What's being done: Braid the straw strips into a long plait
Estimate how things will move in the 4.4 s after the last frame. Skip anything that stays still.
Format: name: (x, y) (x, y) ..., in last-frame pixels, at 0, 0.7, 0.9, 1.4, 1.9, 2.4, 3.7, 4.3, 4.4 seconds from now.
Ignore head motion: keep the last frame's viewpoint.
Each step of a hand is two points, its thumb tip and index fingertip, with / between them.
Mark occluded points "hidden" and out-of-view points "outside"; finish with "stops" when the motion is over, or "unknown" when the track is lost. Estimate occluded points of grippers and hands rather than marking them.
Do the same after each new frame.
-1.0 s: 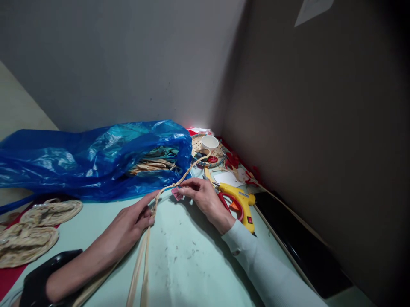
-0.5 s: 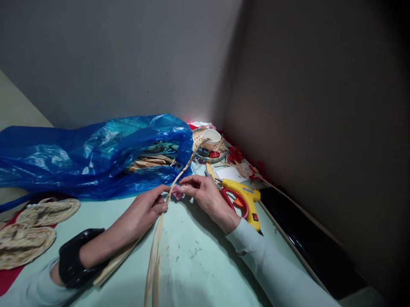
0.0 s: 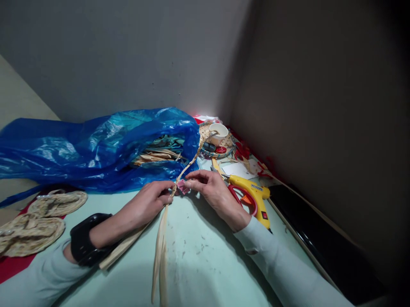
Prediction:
braided straw strips: (175, 187) (176, 184) (173, 186) (178, 187) (182, 204) stops
left hand: (173, 197)/(182, 198) (174, 191)/(176, 198) (177, 191)/(177, 198) (182, 195)/(184, 198) (191, 216)/(193, 212) (186, 214)/(191, 205) (190, 226)/(187, 211) (191, 219)/(187, 215) (192, 217)/(183, 214)
right hand: (179, 181)/(180, 183) (183, 179)/(183, 179) (183, 179)/(183, 179) (182, 179)/(183, 179) (196, 196)/(193, 190) (182, 223)/(183, 219) (186, 226)/(189, 227) stops

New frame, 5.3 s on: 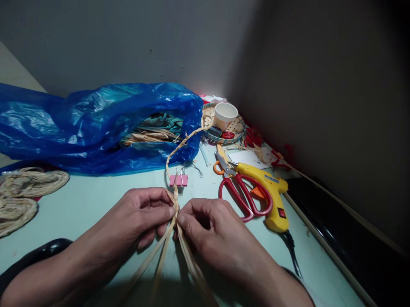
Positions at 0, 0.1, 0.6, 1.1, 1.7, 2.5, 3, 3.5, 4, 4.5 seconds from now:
left hand: (181, 210)/(178, 219) (180, 210)/(178, 217) (183, 212)/(179, 214) (183, 211)/(178, 216) (187, 208)/(179, 217) (186, 218)/(184, 217) (183, 218)/(185, 218) (181, 221)/(178, 219) (185, 214)/(178, 214) (187, 215)/(180, 220)
right hand: (181, 216)/(180, 236) (180, 216)/(181, 232) (184, 215)/(183, 222) (181, 213)/(183, 220) (185, 217)/(183, 220) (182, 223)/(185, 219) (185, 221)/(185, 223) (179, 221)/(179, 230) (176, 223)/(186, 233) (179, 220)/(180, 238)

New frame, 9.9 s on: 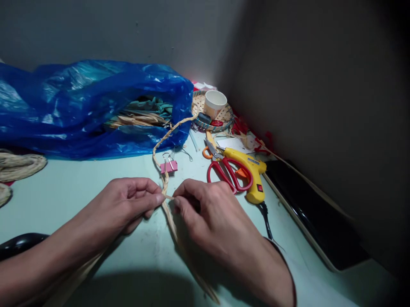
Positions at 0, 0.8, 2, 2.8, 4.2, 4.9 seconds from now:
right hand: (179, 200)/(173, 212) (163, 217)/(162, 220) (171, 202)/(163, 222) (168, 201)/(160, 212) (173, 207)/(178, 223) unknown

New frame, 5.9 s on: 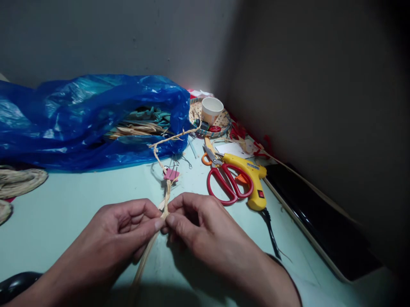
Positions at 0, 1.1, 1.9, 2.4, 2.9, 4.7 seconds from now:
right hand: (169, 213)/(164, 224) (168, 217)/(163, 231) (174, 223)/(173, 234) unknown

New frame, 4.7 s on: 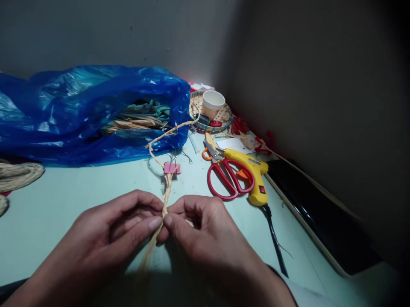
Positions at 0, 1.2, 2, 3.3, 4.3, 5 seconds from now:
braided straw strips: (168, 187) (165, 188) (167, 188) (170, 180) (163, 199) (164, 200)
pink binder clip: (172, 168) (170, 170) (170, 168) (176, 165) (165, 177) (168, 176)
left hand: (167, 216)/(165, 213) (171, 222)/(160, 228) (171, 220)/(164, 226) (164, 215)/(158, 222) (169, 230)/(162, 222) (155, 245)/(156, 255)
right hand: (164, 219)/(160, 235) (155, 250)/(167, 273) (163, 197)/(168, 202) (165, 175)/(172, 187) (159, 236)/(156, 256) (165, 233)/(160, 270)

